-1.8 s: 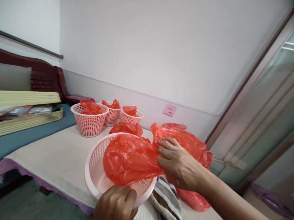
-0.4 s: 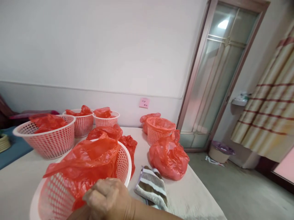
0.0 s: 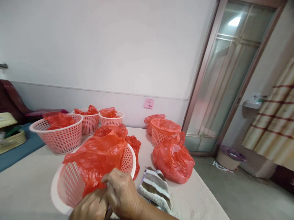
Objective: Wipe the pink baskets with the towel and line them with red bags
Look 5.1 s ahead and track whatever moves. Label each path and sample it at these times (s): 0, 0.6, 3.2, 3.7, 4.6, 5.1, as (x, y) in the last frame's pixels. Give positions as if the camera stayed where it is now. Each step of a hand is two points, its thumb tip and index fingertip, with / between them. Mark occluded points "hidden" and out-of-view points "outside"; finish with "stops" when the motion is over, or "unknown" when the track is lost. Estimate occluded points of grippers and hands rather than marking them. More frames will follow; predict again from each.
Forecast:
pink plastic basket: (93, 178) (92, 184) (96, 182) (90, 188) (88, 193) (92, 189)
red plastic bag: (98, 160) (94, 166) (106, 174) (84, 180) (88, 179) (96, 170)
right hand: (108, 190)/(101, 185) (113, 185)/(105, 187) (120, 205)/(111, 207) (117, 208)/(108, 213) (121, 185)/(116, 188) (121, 152)/(120, 147)

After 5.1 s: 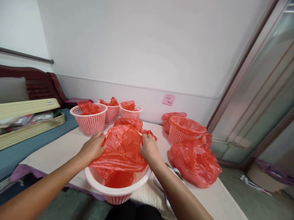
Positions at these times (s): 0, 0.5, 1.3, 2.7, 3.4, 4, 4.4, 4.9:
pink plastic basket: (118, 169) (113, 181) (111, 181) (110, 186) (109, 187) stops
red plastic bag: (120, 154) (116, 162) (113, 163) (112, 167) (111, 172) (110, 173) (110, 175) (107, 173)
left hand: (104, 144)/(105, 141) (118, 132)/(117, 125) (109, 137)/(106, 136) (117, 134)/(112, 136) (116, 152)/(118, 148) (122, 143)/(125, 143) (126, 143)/(131, 146) (112, 142)/(107, 138)
right hand: (143, 143)/(142, 138) (147, 148)/(143, 136) (144, 148)/(136, 142) (145, 149)/(141, 142) (144, 151)/(140, 143) (144, 150)/(141, 141) stops

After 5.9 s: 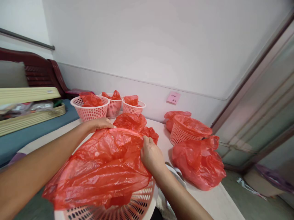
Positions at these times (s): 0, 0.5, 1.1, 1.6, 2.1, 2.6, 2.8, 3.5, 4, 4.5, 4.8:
pink plastic basket: (107, 185) (114, 178) (111, 182) (110, 183) (112, 182) (122, 170) (122, 158) (117, 157) stops
red plastic bag: (106, 168) (112, 160) (107, 164) (106, 164) (109, 166) (118, 157) (120, 148) (119, 141) (119, 142) stops
left hand: (117, 128)/(111, 130) (103, 128)/(98, 131) (100, 137)/(95, 137) (95, 134)/(95, 134) (89, 150)/(98, 150) (96, 136)/(104, 137) (97, 125)/(103, 127) (91, 132)/(90, 123) (86, 141)/(86, 141) (105, 155)/(111, 150) (105, 150)/(104, 155)
right hand: (146, 149)/(143, 141) (150, 147)/(146, 144) (148, 147)/(145, 144) (148, 147)/(144, 145) (148, 147)/(145, 144) (151, 145)/(146, 142) (149, 142)/(146, 141) (145, 141)/(145, 142) (146, 140)/(145, 142) unknown

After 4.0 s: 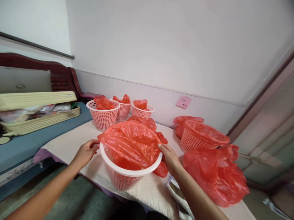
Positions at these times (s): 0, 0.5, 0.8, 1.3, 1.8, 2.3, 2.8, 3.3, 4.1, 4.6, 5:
left hand: (102, 142)/(101, 142) (119, 156)/(125, 152) (119, 151)/(118, 156) (116, 150)/(116, 153) (110, 147)/(111, 146) (116, 167)/(119, 153) (130, 154)/(135, 152) (128, 155)/(134, 153) (130, 156)/(134, 155) (136, 161)/(135, 160) (133, 162)/(136, 159)

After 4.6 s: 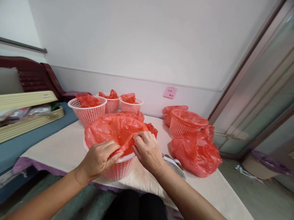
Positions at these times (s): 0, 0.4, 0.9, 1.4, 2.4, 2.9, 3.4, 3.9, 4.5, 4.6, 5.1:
red plastic bag: (118, 134) (117, 136) (120, 139) (121, 139) (119, 140) (118, 140) (118, 138) (117, 139) (115, 140) stops
left hand: (120, 152)/(120, 151) (118, 153)/(120, 150) (106, 162)/(110, 160) (104, 165)/(106, 162) (103, 166)/(105, 164) (104, 168)/(107, 166) (104, 167)/(108, 163) (82, 160)/(82, 160) (86, 154)/(87, 159) (85, 157)/(84, 160) (85, 150)/(85, 149)
right hand: (135, 143)/(134, 142) (143, 147)/(139, 150) (142, 160)/(139, 164) (145, 155)/(147, 157) (147, 147)/(148, 150) (155, 144)/(156, 145) (121, 164)/(123, 159) (126, 161)/(124, 160) (127, 162)/(126, 164) (127, 162)/(126, 164) (126, 163)/(126, 167)

